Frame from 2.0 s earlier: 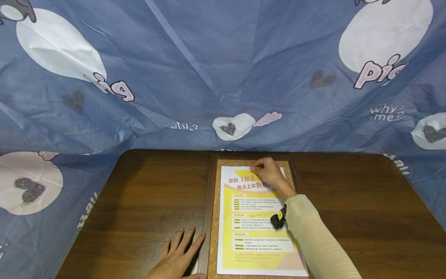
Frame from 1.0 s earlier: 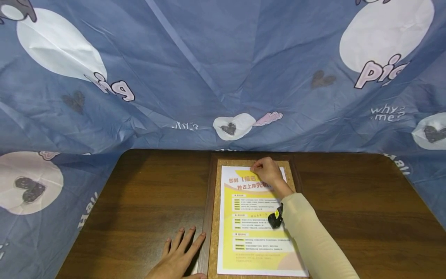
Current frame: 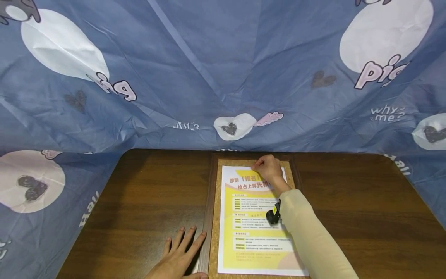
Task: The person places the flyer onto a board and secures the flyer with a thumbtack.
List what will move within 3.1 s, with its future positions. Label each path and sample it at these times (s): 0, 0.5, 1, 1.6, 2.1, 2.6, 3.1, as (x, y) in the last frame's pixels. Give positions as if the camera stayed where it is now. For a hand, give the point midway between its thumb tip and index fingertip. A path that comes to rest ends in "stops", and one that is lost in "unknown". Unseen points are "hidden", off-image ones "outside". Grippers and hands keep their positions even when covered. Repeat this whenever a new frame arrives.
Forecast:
right hand: (250, 166) (250, 166) (250, 166) (250, 163) (253, 163) (257, 164) (264, 170)

